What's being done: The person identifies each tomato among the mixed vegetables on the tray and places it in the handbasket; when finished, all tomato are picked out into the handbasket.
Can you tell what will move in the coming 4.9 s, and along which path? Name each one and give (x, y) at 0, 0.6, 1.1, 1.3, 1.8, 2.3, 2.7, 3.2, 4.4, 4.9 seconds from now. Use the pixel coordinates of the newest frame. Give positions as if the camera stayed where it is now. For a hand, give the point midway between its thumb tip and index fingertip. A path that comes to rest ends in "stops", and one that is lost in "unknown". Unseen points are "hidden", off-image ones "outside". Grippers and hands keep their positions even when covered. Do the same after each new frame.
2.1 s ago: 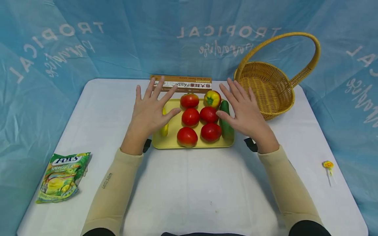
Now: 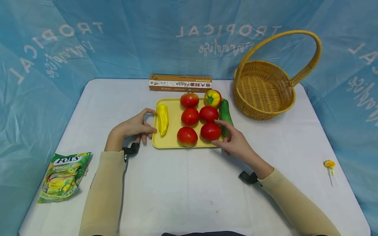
red tomato: (210, 132) (208, 134) (207, 135) (207, 135) (208, 132) (212, 126) (229, 113) (261, 87) (264, 86) (261, 105)
right hand: (209, 132) (205, 134) (205, 135) (205, 135) (206, 134) (213, 127) (229, 114) (261, 89) (263, 87) (264, 87)

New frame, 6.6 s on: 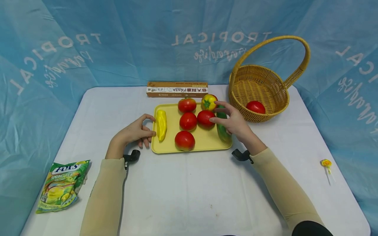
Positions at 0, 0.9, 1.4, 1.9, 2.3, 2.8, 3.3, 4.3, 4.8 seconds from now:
red tomato: (206, 119) (206, 119) (205, 119) (204, 120) (204, 121) (204, 119) (212, 110) (250, 91) (256, 92)
right hand: (208, 111) (202, 114) (201, 117) (201, 118) (200, 119) (201, 117) (211, 108) (251, 90) (254, 90)

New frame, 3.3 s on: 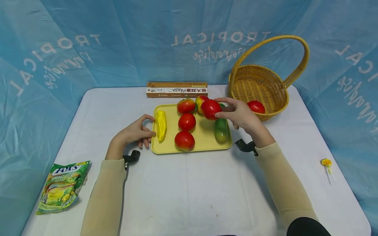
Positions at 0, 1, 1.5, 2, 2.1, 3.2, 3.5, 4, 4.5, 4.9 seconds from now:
red tomato: (211, 109) (249, 91) (254, 91) (255, 93) (250, 87) stops
right hand: (211, 108) (250, 89) (254, 90) (256, 90) (256, 90) (243, 90) (229, 93) (208, 95) (202, 96) (199, 98)

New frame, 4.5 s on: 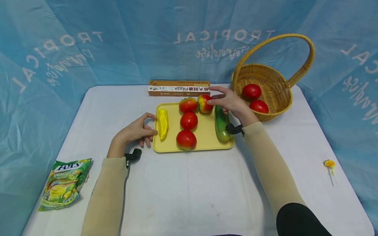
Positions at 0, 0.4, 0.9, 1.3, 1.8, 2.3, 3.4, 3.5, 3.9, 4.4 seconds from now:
red and yellow tomato: (206, 104) (206, 104) (206, 104) (206, 104) (206, 101) (213, 97) (255, 90) (255, 90) (246, 99) (246, 99)
right hand: (204, 95) (201, 97) (200, 98) (201, 99) (202, 96) (214, 93) (258, 88) (258, 88) (257, 89) (257, 85)

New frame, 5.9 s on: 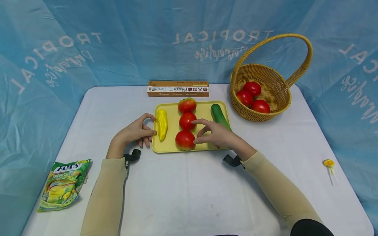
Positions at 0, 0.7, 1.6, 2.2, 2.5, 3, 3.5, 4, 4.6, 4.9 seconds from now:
red tomato: (185, 140) (185, 140) (186, 135) (199, 118) (214, 104) (241, 91) (263, 87) (260, 92) stops
right hand: (188, 132) (183, 137) (185, 132) (200, 115) (216, 103) (243, 91) (263, 88) (268, 88) stops

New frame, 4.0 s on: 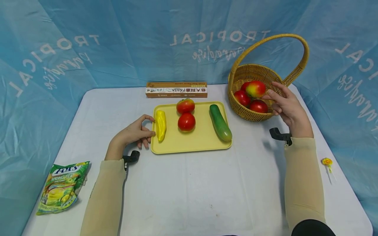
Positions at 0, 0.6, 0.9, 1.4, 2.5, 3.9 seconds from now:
right hand: (265, 87) (266, 86) (265, 85) (234, 92) (188, 121) (183, 122)

